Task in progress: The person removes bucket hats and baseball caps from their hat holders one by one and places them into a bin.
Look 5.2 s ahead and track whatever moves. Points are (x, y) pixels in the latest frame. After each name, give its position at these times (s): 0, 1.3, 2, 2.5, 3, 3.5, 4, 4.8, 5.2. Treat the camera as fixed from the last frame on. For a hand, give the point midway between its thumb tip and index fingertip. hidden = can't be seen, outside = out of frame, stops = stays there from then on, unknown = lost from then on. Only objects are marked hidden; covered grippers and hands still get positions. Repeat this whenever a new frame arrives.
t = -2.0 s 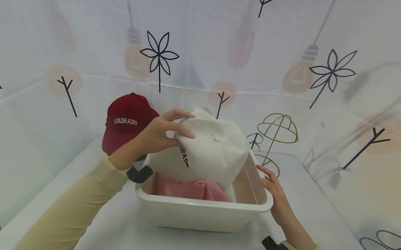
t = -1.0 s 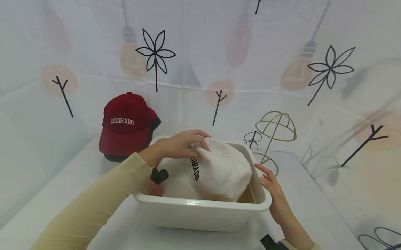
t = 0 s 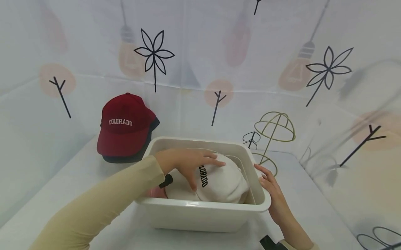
left hand: (217, 179) (208, 170) (191, 147) (166, 140) (139, 141) (122, 131) (117, 123) (122, 111) (124, 110)

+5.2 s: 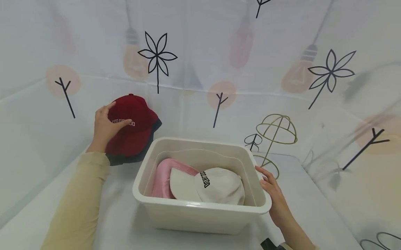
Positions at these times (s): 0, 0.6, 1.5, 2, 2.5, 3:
red baseball cap: (131, 125) (130, 124) (128, 119) (127, 110) (129, 97) (136, 91)
left hand: (127, 110) (127, 112) (122, 111) (120, 100) (119, 87) (122, 83)

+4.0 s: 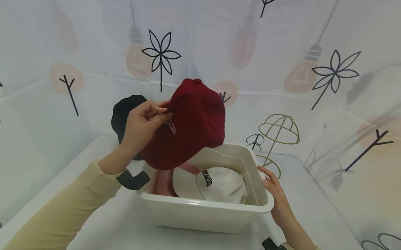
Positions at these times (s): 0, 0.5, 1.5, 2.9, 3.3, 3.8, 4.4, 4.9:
red baseball cap: (188, 124) (206, 154) (212, 180) (210, 182) stops
left hand: (174, 115) (199, 140) (213, 167) (207, 167) (194, 156) (164, 140) (137, 133) (127, 121)

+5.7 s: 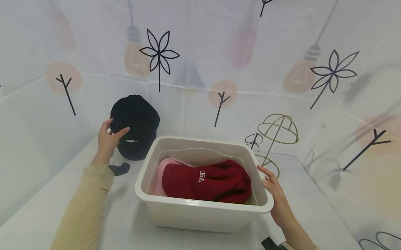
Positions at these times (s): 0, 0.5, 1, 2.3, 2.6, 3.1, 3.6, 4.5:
black baseball cap: (135, 126) (134, 128) (130, 123) (150, 107) (160, 108) (193, 135) (200, 170) (211, 178)
left hand: (124, 122) (121, 121) (115, 109) (135, 87) (143, 85) (173, 104) (199, 139) (219, 171)

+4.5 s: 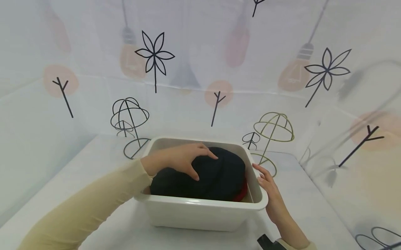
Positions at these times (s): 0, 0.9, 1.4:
left hand: (213, 169) (219, 180) (202, 161)

